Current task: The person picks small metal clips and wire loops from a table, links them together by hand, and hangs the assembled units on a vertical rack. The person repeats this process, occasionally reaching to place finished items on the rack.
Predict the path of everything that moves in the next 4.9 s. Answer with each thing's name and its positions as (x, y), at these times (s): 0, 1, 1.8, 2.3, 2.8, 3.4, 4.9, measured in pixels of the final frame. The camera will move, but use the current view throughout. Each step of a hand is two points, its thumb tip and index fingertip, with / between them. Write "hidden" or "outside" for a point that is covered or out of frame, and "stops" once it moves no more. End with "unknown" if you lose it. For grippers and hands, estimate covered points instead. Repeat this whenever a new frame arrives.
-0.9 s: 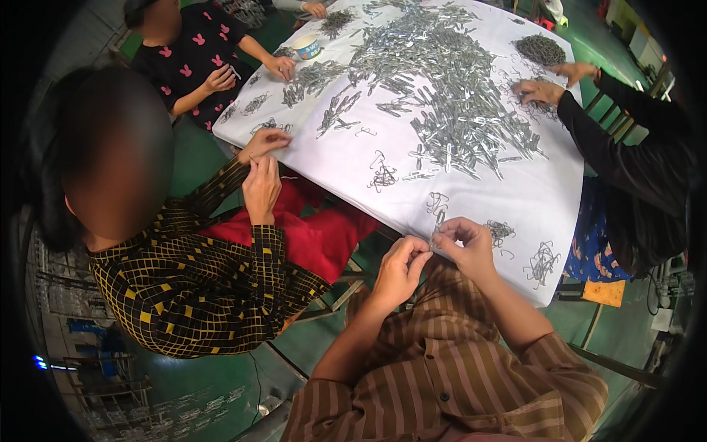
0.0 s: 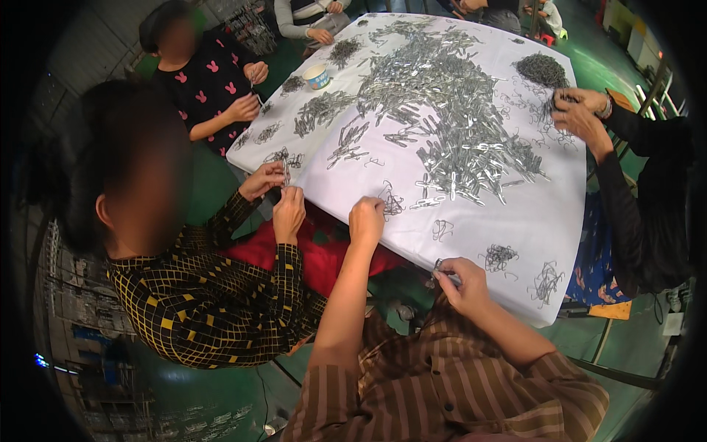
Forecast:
flat slotted metal clip: hidden hidden hidden (448, 234) (451, 250) (448, 269) (433, 265)
bent wire hook: hidden hidden hidden hidden hidden (391, 201) (429, 249)
left hand: (382, 206)/(380, 204) (423, 264)/(421, 262) (417, 272)/(415, 268) (433, 269)/(430, 266) (439, 279)/(436, 274) (390, 209)/(385, 209) (427, 257)/(425, 254)
right hand: (437, 274)/(441, 270) (433, 275)/(437, 270) (476, 201)/(478, 198) (449, 236)/(450, 232) (450, 257)/(454, 253) (449, 273)/(452, 269) (436, 270)/(439, 264)

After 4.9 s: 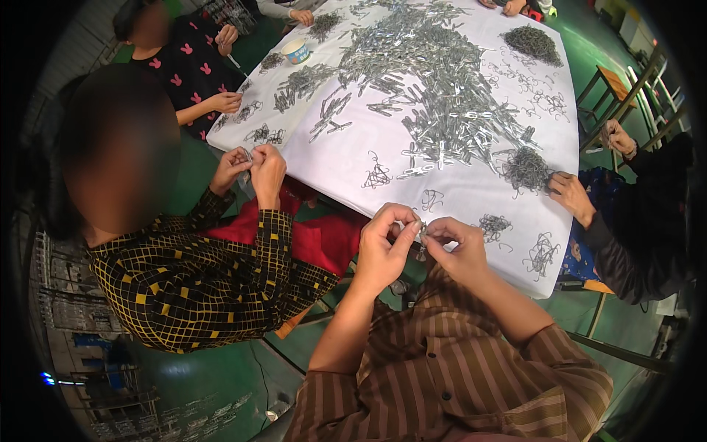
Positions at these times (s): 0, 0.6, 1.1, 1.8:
chain of linked metal clips and hooks: (421, 250) (349, 294) (157, 394) outside
flat slotted metal clip: (422, 234) (345, 283) (114, 378) hidden
bent wire hook: (416, 218) (328, 283) (78, 385) hidden
left hand: (415, 226)/(413, 222) (338, 281)/(319, 270) (88, 394)/(73, 377) unknown
right hand: (425, 240)/(429, 233) (424, 234)/(428, 213) (421, 228)/(424, 206) (433, 211)/(437, 193)

